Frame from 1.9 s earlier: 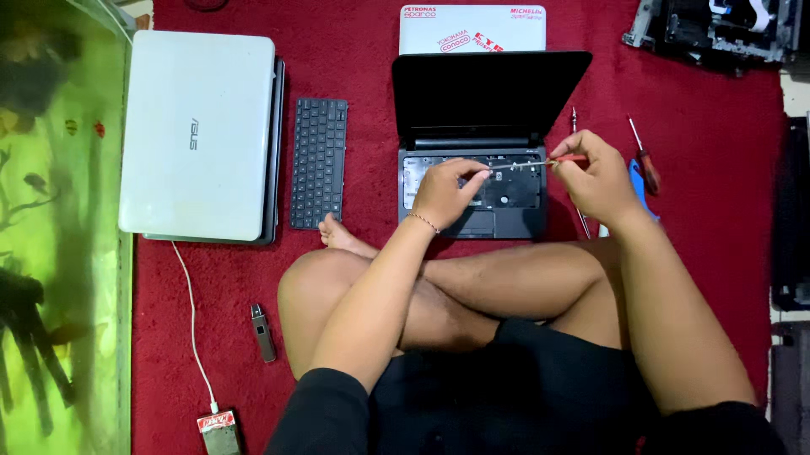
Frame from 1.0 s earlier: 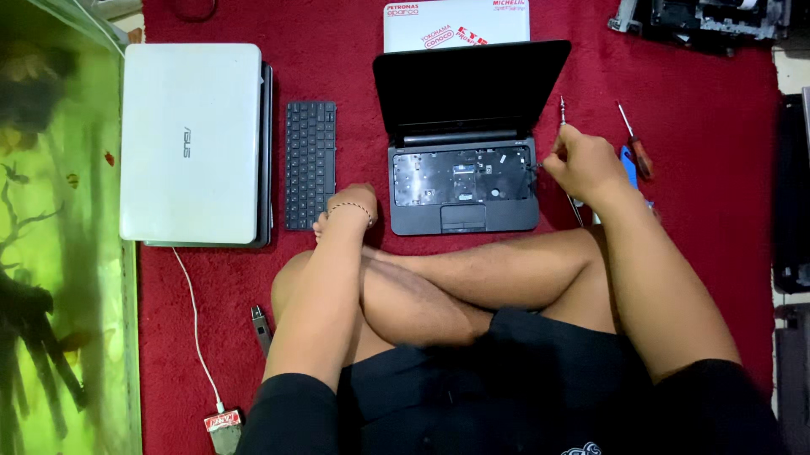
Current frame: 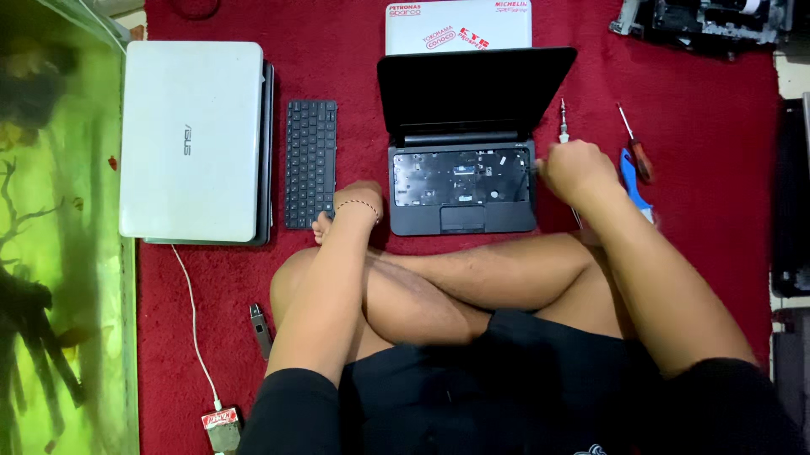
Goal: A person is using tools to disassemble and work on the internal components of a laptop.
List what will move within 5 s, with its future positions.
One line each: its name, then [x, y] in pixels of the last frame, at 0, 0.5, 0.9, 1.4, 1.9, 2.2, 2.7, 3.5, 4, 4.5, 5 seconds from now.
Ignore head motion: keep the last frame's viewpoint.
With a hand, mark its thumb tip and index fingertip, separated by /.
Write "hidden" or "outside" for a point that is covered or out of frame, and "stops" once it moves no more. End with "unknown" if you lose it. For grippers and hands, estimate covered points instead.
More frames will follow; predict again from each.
thin red-handled screwdriver: [535, 167] [534, 157] [540, 157] [538, 157] [539, 158] [541, 160] [538, 160] [550, 152] [516, 166] [543, 162] [535, 164]
left hand: [371, 205]/[373, 209] [410, 217]/[398, 206] [431, 223]/[416, 193] [439, 219]/[426, 185] [438, 214]/[423, 187] [437, 213]/[423, 186] [437, 213]/[423, 187] [445, 204]/[438, 181] [461, 182]/[464, 178] [369, 205]/[368, 206] [368, 213]/[369, 215]
right hand: [543, 162]/[561, 165] [545, 168]/[540, 148] [546, 150]/[551, 126] [540, 146]/[547, 138] [547, 148]/[556, 141] [545, 148]/[556, 146] [547, 156]/[555, 145] [551, 157]/[556, 152] [531, 158]/[527, 154] [554, 154]/[557, 151] [545, 160]/[548, 156]

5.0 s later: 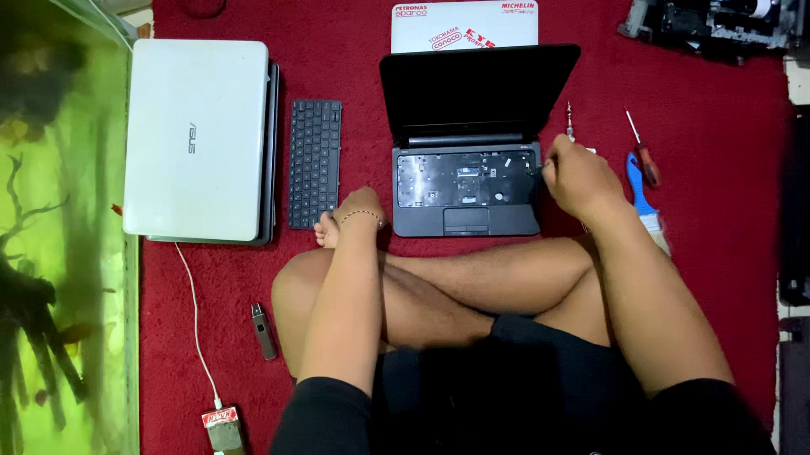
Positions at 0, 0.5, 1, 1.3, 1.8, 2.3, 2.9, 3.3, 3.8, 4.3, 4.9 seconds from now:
left hand: [372, 214]/[372, 216] [372, 227]/[372, 228] [383, 182]/[382, 176] [387, 187]/[387, 180] [414, 193]/[413, 180] [416, 193]/[415, 182] [410, 191]/[414, 187] stops
right hand: [551, 164]/[553, 160] [542, 165]/[559, 174] [543, 165]/[563, 174] [544, 161]/[550, 164] [552, 163]/[560, 171] [540, 168]/[546, 161] [545, 169]/[547, 166] [546, 164]/[562, 163] [542, 165]/[556, 155] [546, 167]/[547, 155] [537, 159]/[559, 149]

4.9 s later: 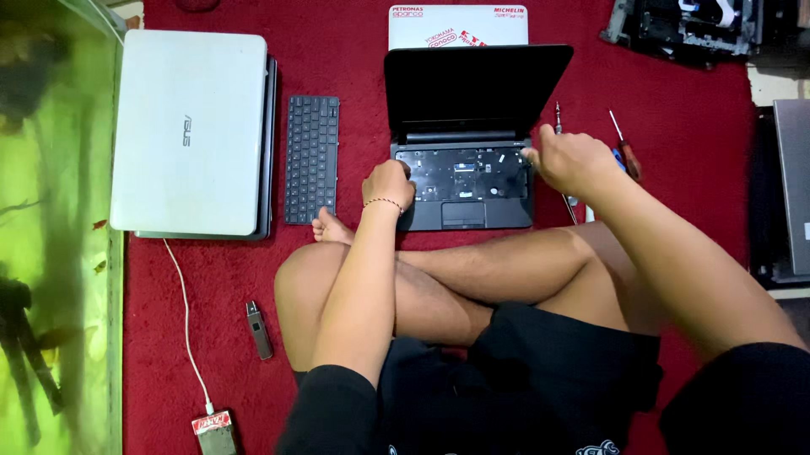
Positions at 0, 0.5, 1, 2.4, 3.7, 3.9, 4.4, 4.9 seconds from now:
thin red-handled screwdriver: hidden [533, 151] [536, 151] [536, 152] [501, 159] [506, 155] [504, 159] [501, 163]
left hand: [408, 185]/[409, 179] [407, 184]/[408, 171] [409, 184]/[407, 168] [412, 184]/[408, 172] [453, 176]/[454, 174] [446, 176]/[444, 174] [387, 188]/[379, 194] [373, 204]/[369, 207]
right hand: [530, 156]/[550, 148] [541, 152]/[543, 138] [544, 151]/[552, 146] [540, 156]/[550, 151] [513, 149]/[509, 149] [520, 149]/[514, 148] [509, 161]/[514, 158] [502, 163]/[510, 159]

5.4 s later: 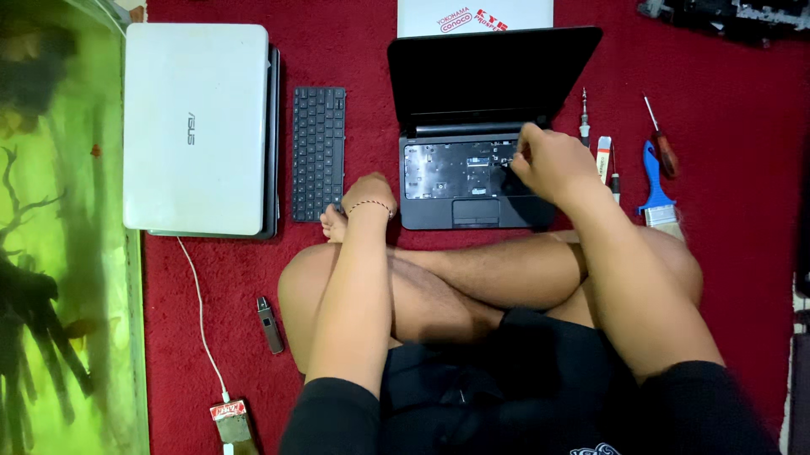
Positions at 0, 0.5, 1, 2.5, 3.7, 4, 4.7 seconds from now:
thin red-handled screwdriver: [514, 158] [506, 158] [508, 148] [503, 146] [505, 147] [506, 144] [514, 153]
left hand: [380, 195]/[381, 198] [420, 191]/[420, 183] [441, 187]/[443, 173] [453, 192]/[456, 173] [450, 177]/[453, 165] [449, 178]/[451, 165] [466, 173]/[469, 158]
right hand: [517, 160]/[524, 156] [511, 149]/[529, 151] [517, 153]/[528, 151] [508, 162]/[508, 138] [508, 152]/[518, 142] [513, 153]/[516, 139] [532, 146]/[527, 141]

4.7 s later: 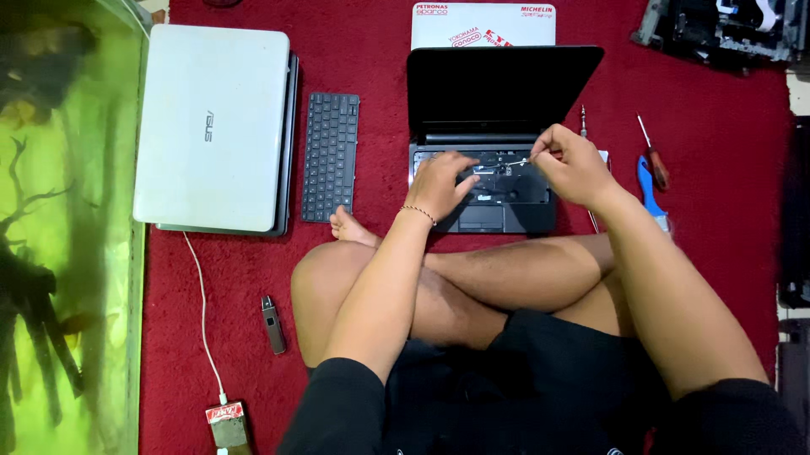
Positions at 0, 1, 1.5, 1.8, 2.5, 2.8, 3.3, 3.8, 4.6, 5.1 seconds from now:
thin red-handled screwdriver: [521, 162] [504, 174] [503, 172] [490, 177] hidden hidden hidden hidden hidden [480, 172]
left hand: [475, 180]/[478, 165] [385, 192]/[384, 192] [389, 203]/[390, 206] [391, 199]/[393, 202] [433, 187]/[433, 177] [458, 204]/[465, 188] [464, 210]/[466, 190] [465, 208]/[470, 188] [466, 207]/[467, 187] [464, 201]/[467, 183]
right hand: [539, 156]/[534, 151] [508, 173]/[510, 167] [507, 175]/[510, 171] [492, 179]/[497, 175] [494, 175]/[494, 171] [484, 178]/[480, 167] [485, 185]/[480, 160] [489, 175]/[488, 163] [489, 173]/[488, 155] [489, 177]/[490, 163]

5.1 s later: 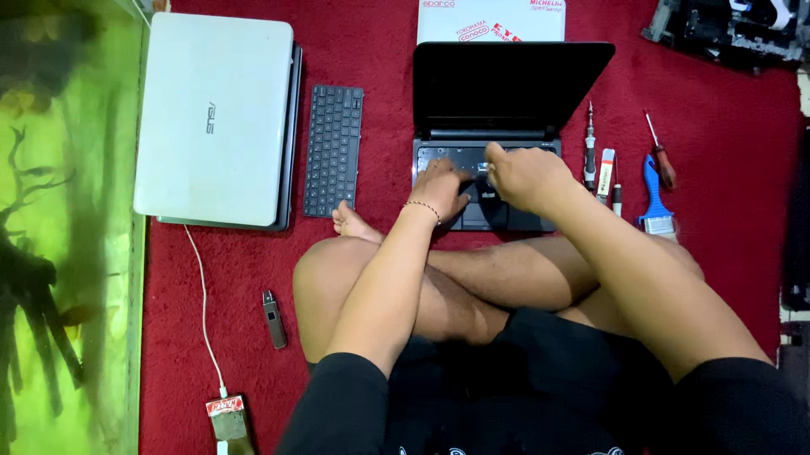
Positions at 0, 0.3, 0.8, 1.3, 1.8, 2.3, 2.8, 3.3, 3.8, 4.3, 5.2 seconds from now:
thin red-handled screwdriver: [485, 168] [488, 171] [511, 163] [497, 174] [449, 179] [432, 178] hidden hidden hidden hidden hidden
left hand: [468, 197]/[471, 179] [465, 191]/[469, 175] [472, 185]/[474, 180] [417, 154]/[416, 153] [394, 198]/[390, 201] [393, 192]/[394, 200] [395, 183]/[393, 189] [396, 171]/[394, 174] [393, 168]/[391, 173] [402, 178]/[409, 173] [403, 182]/[410, 177]
right hand: [493, 173]/[496, 159] [498, 173]/[501, 167] [511, 166]/[514, 161] [502, 173]/[503, 166] [453, 181]/[456, 174] [434, 174]/[441, 170] [431, 176]/[433, 179] [438, 167]/[441, 170] [415, 180]/[415, 161] [421, 186]/[415, 161] [416, 180]/[417, 164]

